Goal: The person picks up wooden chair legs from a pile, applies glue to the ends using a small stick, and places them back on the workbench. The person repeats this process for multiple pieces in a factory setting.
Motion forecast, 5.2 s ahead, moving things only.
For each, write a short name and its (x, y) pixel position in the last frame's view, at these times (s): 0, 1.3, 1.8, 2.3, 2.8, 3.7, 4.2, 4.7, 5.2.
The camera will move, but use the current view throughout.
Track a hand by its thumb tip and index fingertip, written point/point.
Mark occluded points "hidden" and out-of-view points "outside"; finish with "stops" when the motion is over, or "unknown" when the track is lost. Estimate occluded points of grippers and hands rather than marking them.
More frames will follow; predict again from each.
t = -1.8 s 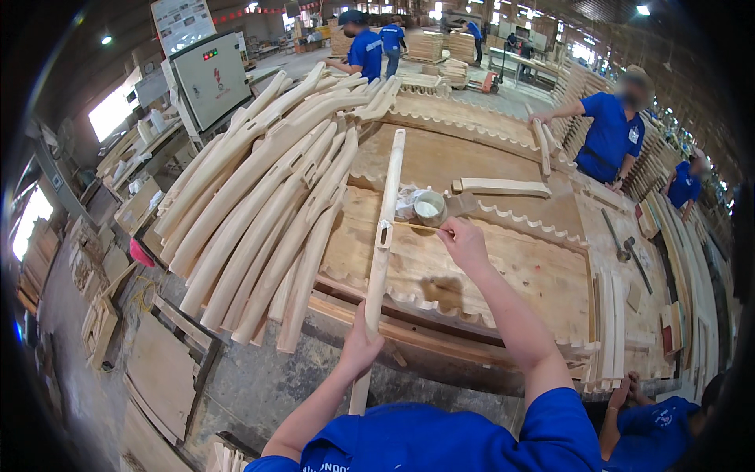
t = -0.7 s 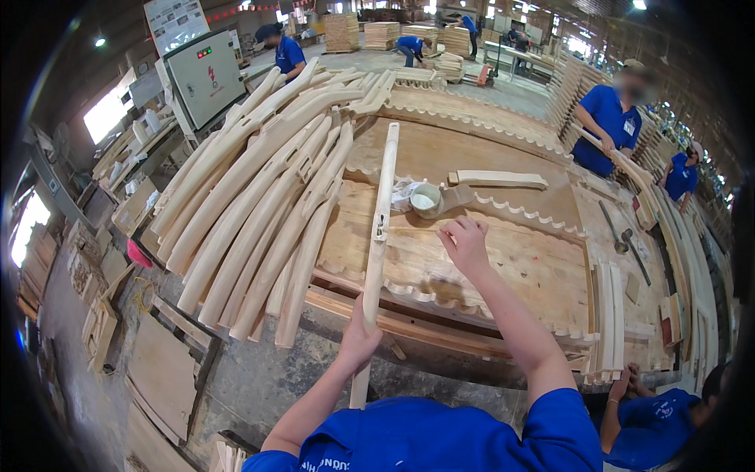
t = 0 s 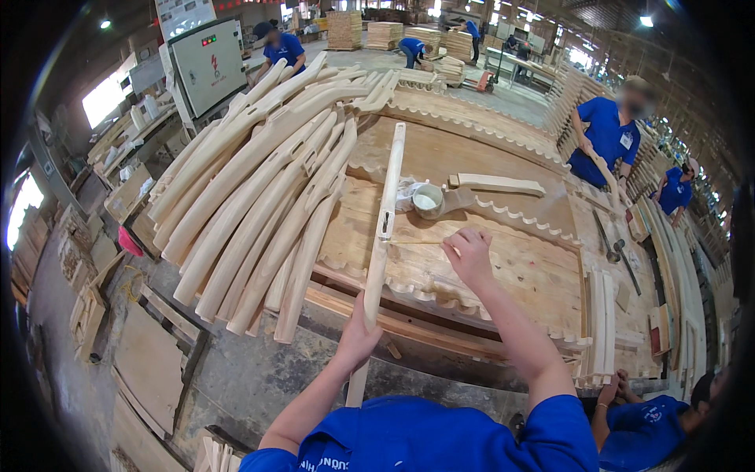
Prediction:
curved wooden chair leg: (385, 230) (363, 232) (380, 233) (672, 277) (645, 298) (635, 222) stops
thin wooden glue stick: (421, 243) hidden (449, 202) (617, 323) (636, 403) (585, 333) (545, 293) (482, 214) (481, 213)
glue cup with brown handle: (428, 201) (428, 201) (428, 201) (428, 201) (428, 201) (443, 206) (450, 213) stops
crumpled white rag: (406, 195) (406, 195) (406, 195) (406, 195) (406, 195) (406, 195) (406, 195) (422, 203) (415, 207)
left hand: (378, 328)/(362, 290) (381, 329)/(363, 294) (382, 329)/(365, 294) (526, 322)/(517, 275) (588, 309)/(569, 287) (467, 199)/(462, 178) (455, 183)/(443, 175) (430, 201)/(425, 197) (444, 181)/(438, 180)
right hand: (445, 243)/(450, 243) (400, 192)/(403, 193) (477, 213)/(481, 219) (608, 341)/(600, 340) (621, 421)/(614, 421) (573, 356)/(565, 358) (549, 317)/(543, 322) (507, 225)/(506, 225) (505, 226)/(504, 227)

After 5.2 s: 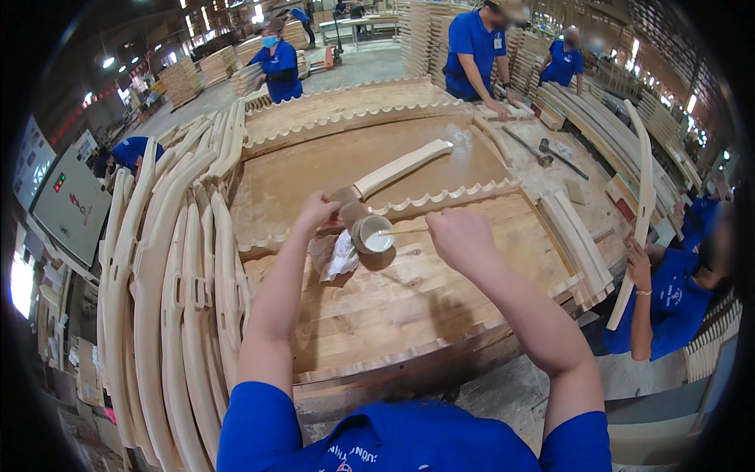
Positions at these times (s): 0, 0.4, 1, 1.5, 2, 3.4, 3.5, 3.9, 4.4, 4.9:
curved wooden chair leg: (129, 230) (129, 230) (129, 230) (129, 230) (129, 230) (112, 286) (104, 294) (109, 298) (248, 343) (322, 317)
thin wooden glue stick: (407, 231) (394, 234) (402, 235) (389, 226) (390, 229) (404, 248) (398, 248) (395, 236) (386, 242) (381, 217)
left hand: (343, 204)/(337, 205) (331, 220)/(325, 218) (326, 218)/(315, 217) (242, 254)/(229, 248) (217, 398)/(204, 385) (119, 358)/(108, 352) (119, 377)/(109, 372) (171, 448)/(152, 429) (345, 460)/(331, 454) (399, 402)/(384, 399)
right hand: (441, 230)/(440, 232) (416, 219)/(417, 222) (425, 238)/(427, 240) (414, 216)/(413, 216) (411, 226)/(412, 225) (407, 254)/(407, 256) (402, 255)/(403, 256) (405, 244)/(405, 246) (397, 254)/(397, 251) (378, 261)/(378, 252)

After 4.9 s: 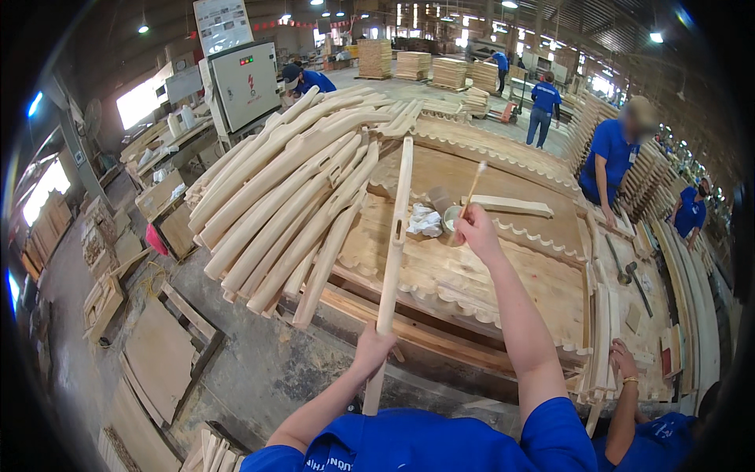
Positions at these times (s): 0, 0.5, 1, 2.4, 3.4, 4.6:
curved wooden chair leg: (398, 236) (393, 248) (392, 245) (384, 256) (377, 238) (369, 243)
thin wooden glue stick: (471, 195) (401, 211) (427, 197) (443, 177) (491, 227) (424, 171)
left hand: (394, 336)/(385, 331) (397, 339)/(384, 336) (397, 337)/(385, 330) (385, 315)/(383, 312) (343, 323)/(342, 285) (348, 348)/(353, 331)
right hand: (454, 219)/(457, 216) (395, 226)/(402, 224) (411, 210)/(414, 210) (425, 183)/(428, 187) (477, 228)/(475, 232) (419, 200)/(426, 205)

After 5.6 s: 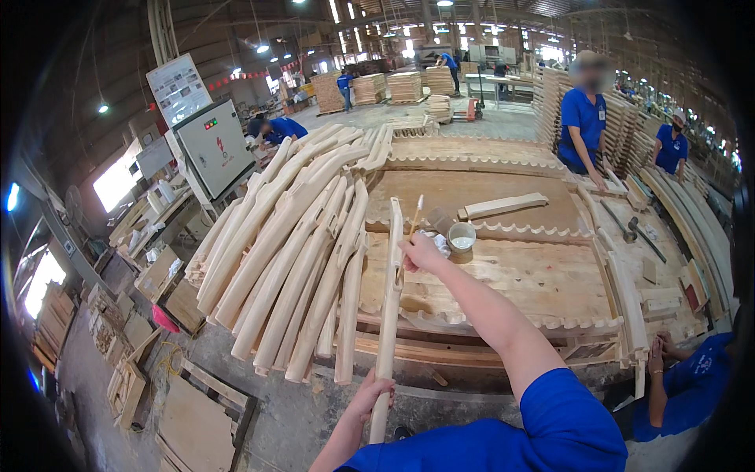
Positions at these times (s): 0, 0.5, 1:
thin wooden glue stick: (414, 222) (405, 225) (395, 232)

